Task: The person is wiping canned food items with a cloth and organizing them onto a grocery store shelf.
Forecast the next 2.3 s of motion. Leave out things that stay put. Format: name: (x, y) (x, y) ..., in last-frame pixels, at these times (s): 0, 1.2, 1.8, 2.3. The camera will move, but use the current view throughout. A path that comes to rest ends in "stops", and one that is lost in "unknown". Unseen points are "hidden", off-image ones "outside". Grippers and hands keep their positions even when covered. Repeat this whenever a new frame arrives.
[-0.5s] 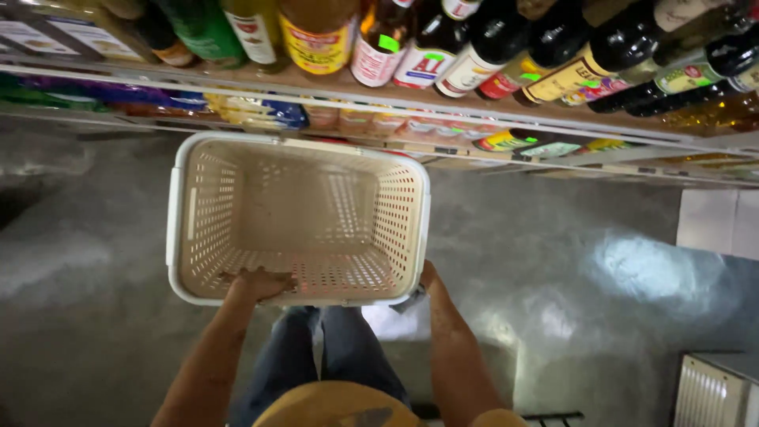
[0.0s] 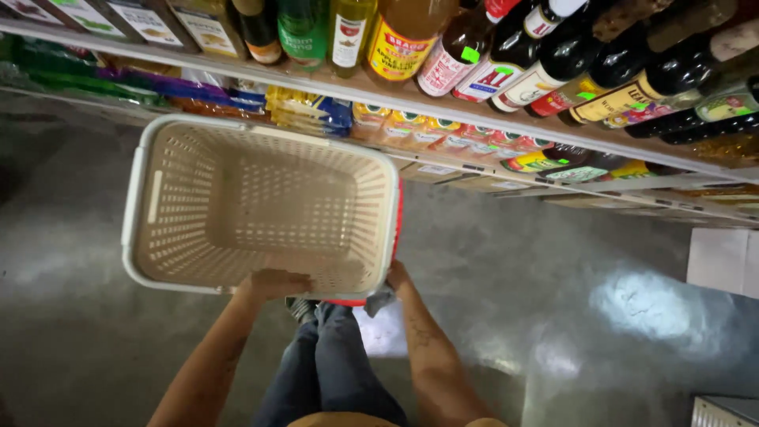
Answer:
white plastic basket: (263, 208) (132, 202) stops
gray cloth: (379, 300) outside outside outside

